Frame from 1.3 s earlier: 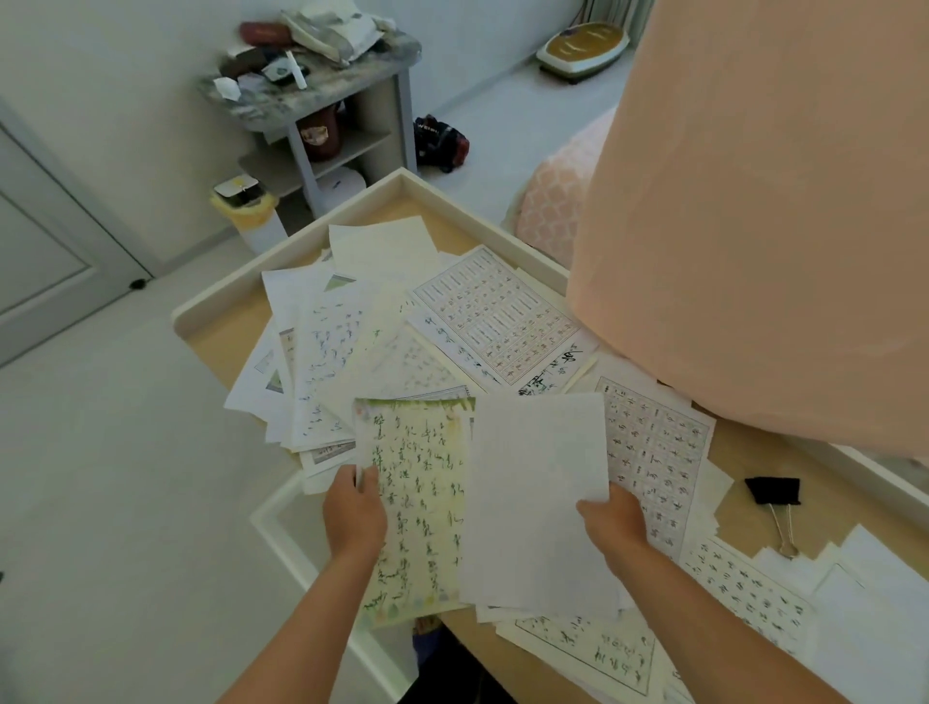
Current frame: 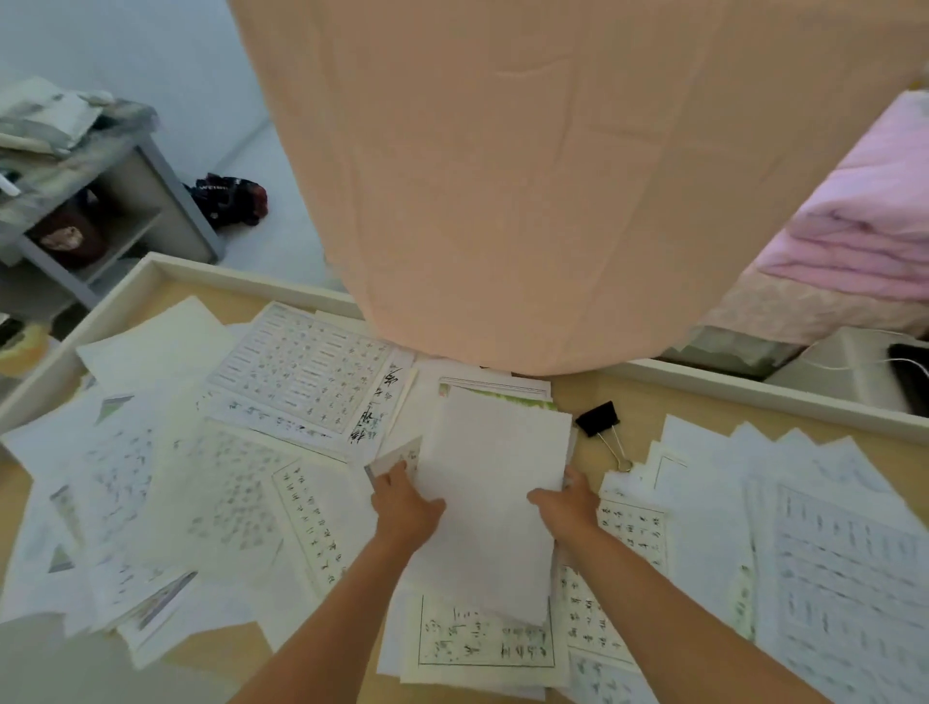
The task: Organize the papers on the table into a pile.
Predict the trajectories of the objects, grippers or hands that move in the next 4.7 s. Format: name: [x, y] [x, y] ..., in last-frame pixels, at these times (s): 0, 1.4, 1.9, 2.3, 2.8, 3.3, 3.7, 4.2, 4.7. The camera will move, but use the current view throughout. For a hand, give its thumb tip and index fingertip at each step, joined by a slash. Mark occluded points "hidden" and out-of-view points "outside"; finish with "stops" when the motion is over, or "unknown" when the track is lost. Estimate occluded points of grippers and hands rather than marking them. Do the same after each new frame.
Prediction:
stack of calligraphy papers: [486, 501] [434, 598] [453, 625] [473, 667] outside outside [648, 691] [643, 646] [659, 662]
green-yellow calligraphy sheet: [501, 398] [446, 461] [436, 485] [470, 515] [516, 555] [657, 569] [669, 549] [681, 523] [689, 538]
cream character grid sheet: [617, 573] [593, 644] [570, 683] [583, 682] hidden hidden hidden hidden hidden
beige calligraphy sheet with dark border: [395, 463] [395, 463] [395, 463] [395, 463] [395, 463] [395, 463] [508, 491] [496, 504] [620, 611]
left hand: [443, 500]/[400, 466] [389, 590]/[390, 568] [408, 620]/[403, 597] [426, 657]/[431, 625] [478, 701]/[463, 656] [542, 683]/[496, 629] [562, 615]/[524, 538] [510, 603]/[514, 581] outside/[668, 667]
right hand: [527, 497]/[554, 473] [557, 575]/[555, 524] [551, 646]/[612, 582] [585, 662]/[590, 646] outside/[580, 679] outside outside/[731, 693] [719, 683]/[716, 658] [731, 698]/[717, 671]

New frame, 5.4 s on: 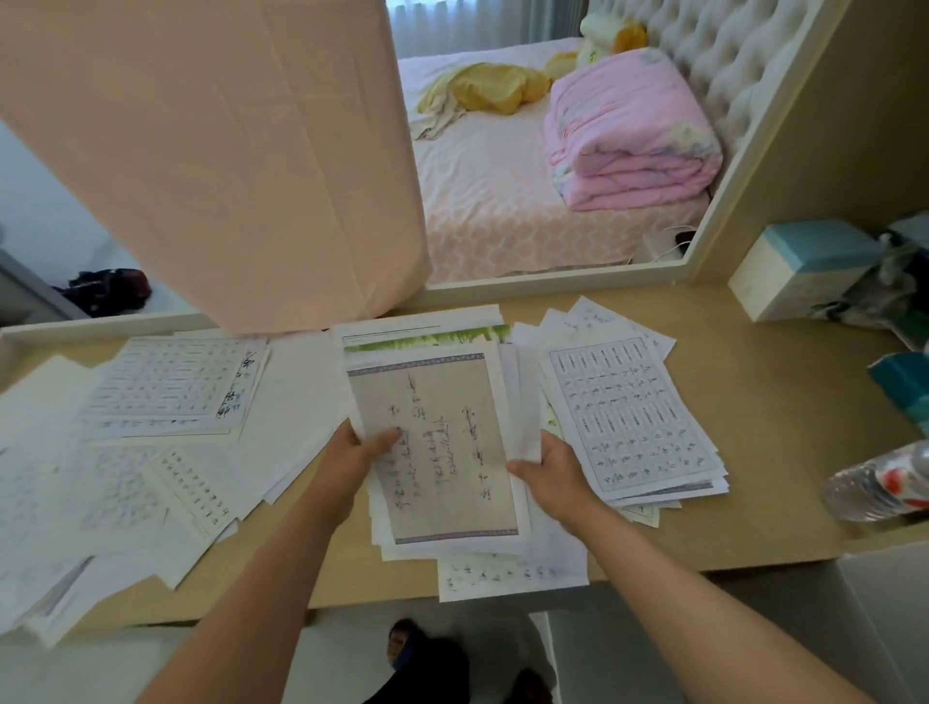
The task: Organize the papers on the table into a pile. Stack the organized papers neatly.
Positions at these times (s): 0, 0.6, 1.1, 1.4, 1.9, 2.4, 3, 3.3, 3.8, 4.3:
stack of calligraphy papers: [443, 443] [423, 430] [401, 418] [412, 396] [467, 380] [627, 404] [623, 412] [603, 392] [512, 334] [369, 400]
beige calligraphy sheet with dark border: [438, 450] [445, 434] [435, 426] [445, 408] [487, 400] [622, 427] [606, 440] [582, 424] [496, 368] [405, 417]
pile of grid practice sheets: [629, 414] [629, 414] [629, 414] [629, 414] [629, 414] [629, 414] [623, 427] [590, 387] [501, 320] hidden
left hand: [403, 432]/[391, 416] [393, 410]/[360, 383] [323, 346]/[332, 359] [373, 382]/[346, 360] [423, 361]/[425, 330] [581, 400]/[566, 394] [591, 391]/[577, 383] [570, 382]/[566, 377] [476, 332]/[468, 325] [320, 371]/[296, 356]
right hand: [509, 460]/[505, 436] [461, 418]/[476, 377] [467, 397]/[459, 370] [466, 410]/[464, 377] [524, 384]/[525, 361] [671, 383]/[666, 365] [665, 399]/[658, 381] [656, 370]/[663, 347] [559, 328]/[562, 304] [425, 388]/[436, 356]

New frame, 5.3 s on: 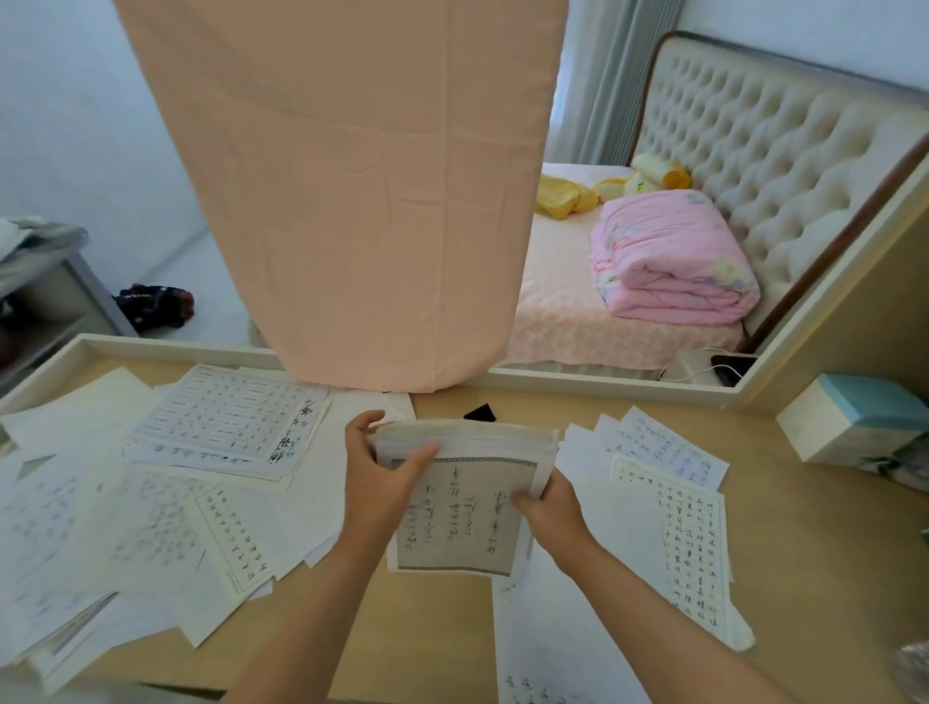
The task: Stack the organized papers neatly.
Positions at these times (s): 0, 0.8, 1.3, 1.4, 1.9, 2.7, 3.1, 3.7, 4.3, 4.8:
stack of calligraphy papers: [464, 501] [460, 477] [411, 461] [410, 473] [409, 486] [407, 493] [404, 490] [407, 496] [403, 546] [395, 543]
beige calligraphy sheet with dark border: [462, 512] [458, 484] [411, 465] [410, 476] [408, 496] [404, 502] [404, 499] [406, 501] [403, 546] [395, 543]
left hand: [431, 447]/[391, 417] [413, 456]/[416, 433] [330, 438]/[325, 442] [330, 450]/[322, 460] [306, 441]/[308, 444] [296, 447]/[310, 445] [271, 461]/[309, 457] [377, 464]/[377, 456] [360, 528]/[350, 520] [481, 517]/[473, 486]
right hand: [516, 498]/[507, 472] [498, 428]/[500, 423] [467, 473]/[475, 447] [461, 491]/[471, 457] [471, 489]/[484, 452] [481, 490]/[473, 464] [480, 498]/[470, 464] [470, 480]/[465, 457] [448, 548]/[453, 520] [586, 544]/[589, 524]

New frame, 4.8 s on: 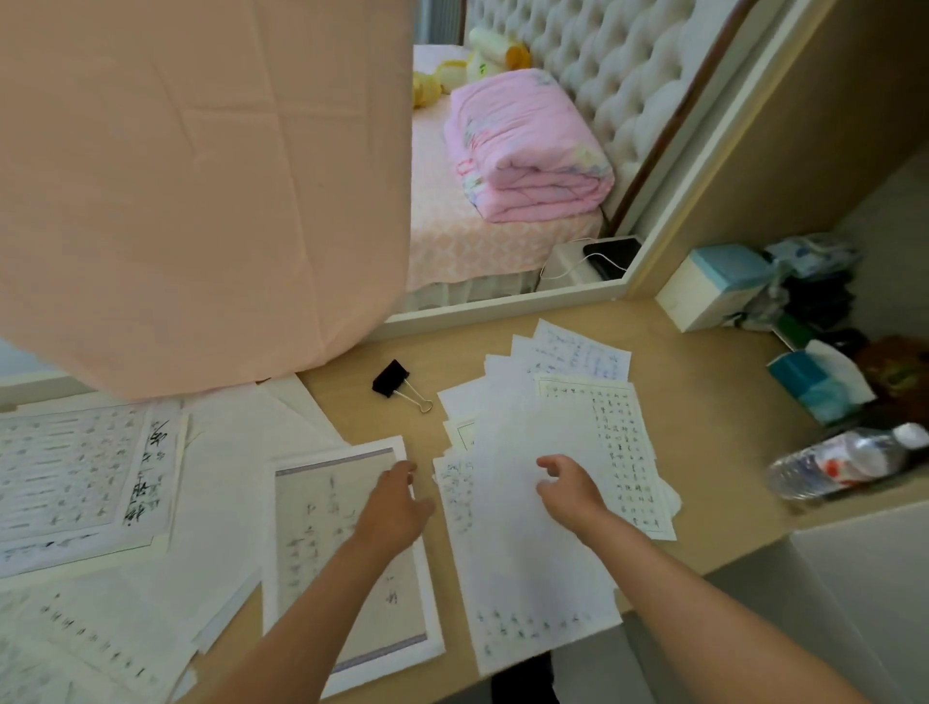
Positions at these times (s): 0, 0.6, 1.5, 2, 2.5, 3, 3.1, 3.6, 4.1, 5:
bunch of papers with blank cream top sheet: [540, 501] [566, 469] [542, 485] [508, 504] [577, 445] [584, 435] [578, 433] [564, 427] [591, 406] [555, 447]
left hand: [434, 497]/[413, 463] [498, 484]/[485, 487] [438, 478]/[448, 490] [445, 465]/[438, 460] [472, 447]/[466, 424] [528, 439]/[506, 436] [529, 438]/[515, 437] [509, 442]/[502, 421] [507, 428]/[464, 420] [463, 466]/[448, 467]
right hand: [545, 483]/[540, 460] [582, 472]/[597, 449] [580, 463]/[584, 470] [550, 481]/[536, 472] [608, 443]/[612, 438] [605, 446]/[605, 437] [609, 446]/[599, 440] [575, 431]/[575, 422] [614, 402]/[620, 398] [576, 431]/[564, 428]

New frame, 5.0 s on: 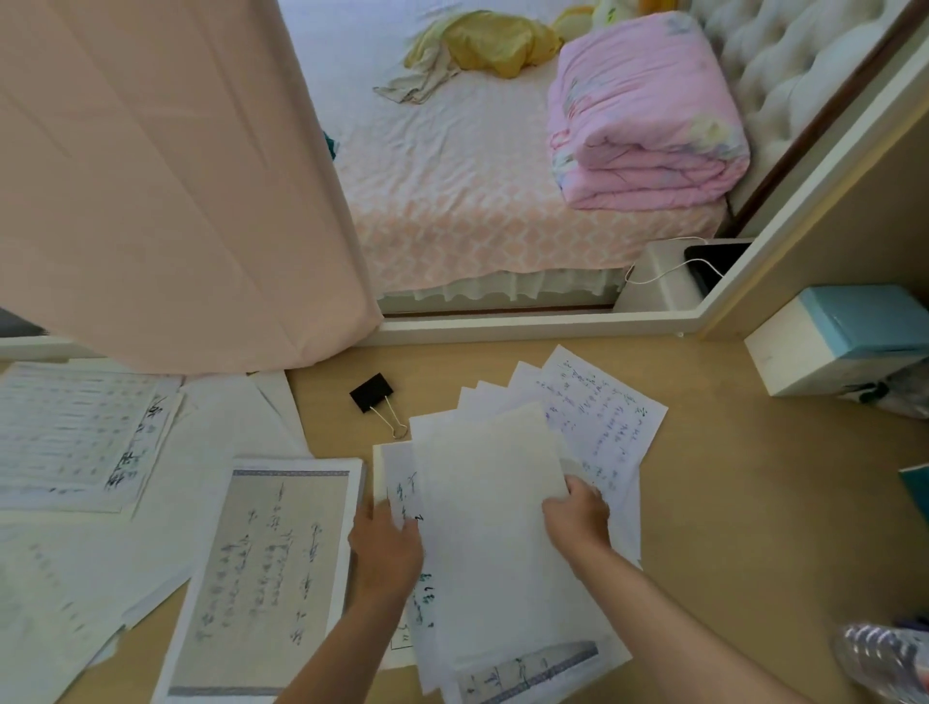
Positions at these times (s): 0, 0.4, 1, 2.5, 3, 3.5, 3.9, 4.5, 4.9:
bunch of papers with blank cream top sheet: [493, 534] [461, 552] [599, 535] [585, 494] [551, 496] [506, 470] [489, 451] [469, 482] [458, 487]
bunch of blank white sheets: hidden hidden [428, 612] [503, 627] stops
left hand: [406, 515]/[396, 508] [391, 520]/[385, 502] [436, 549]/[412, 488] [499, 461]/[469, 434] [525, 466]/[514, 456] [466, 480]/[458, 463] [431, 475]/[404, 434] [412, 496]/[386, 450] [375, 508]/[374, 468]
right hand: [553, 507]/[545, 497] [494, 536]/[508, 516] [630, 534]/[638, 519] [641, 490]/[647, 474] [605, 488]/[609, 477] [550, 477]/[557, 452] [534, 475]/[560, 425] [525, 527]/[522, 468] [515, 541]/[508, 489]

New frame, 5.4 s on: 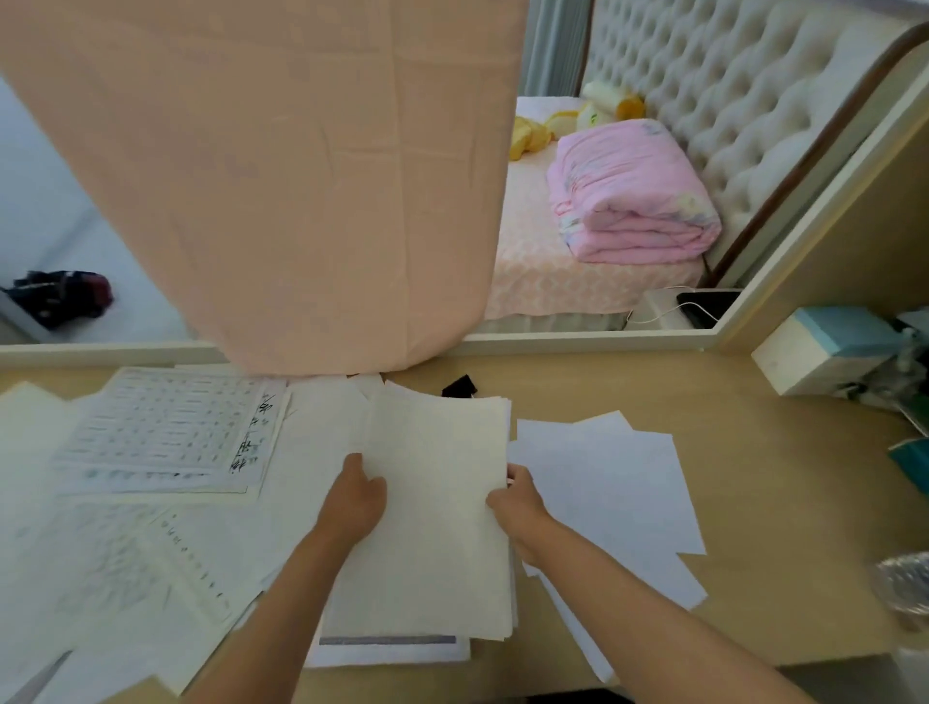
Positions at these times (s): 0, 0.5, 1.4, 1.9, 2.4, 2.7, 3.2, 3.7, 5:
bunch of papers with blank cream top sheet: [425, 511] [399, 549] [384, 548] stops
bunch of blank white sheets: [617, 501] [617, 501] [618, 524] [638, 533] [650, 551] [666, 548] [651, 602] [645, 606] [637, 429]
left hand: [375, 478]/[369, 468] [363, 552]/[319, 514] [569, 555]/[532, 486] [583, 537]/[519, 507] [567, 540]/[530, 503] [559, 550]/[520, 513] [602, 607]/[525, 521] [577, 584]/[518, 528] [583, 435]/[545, 411]
right hand: [497, 500]/[494, 473] [452, 540]/[449, 504] [642, 491]/[631, 453] [642, 498]/[641, 482] [634, 515]/[633, 503] [668, 493]/[662, 491] [632, 535]/[644, 500] [634, 548]/[660, 513] [638, 448]/[640, 413]

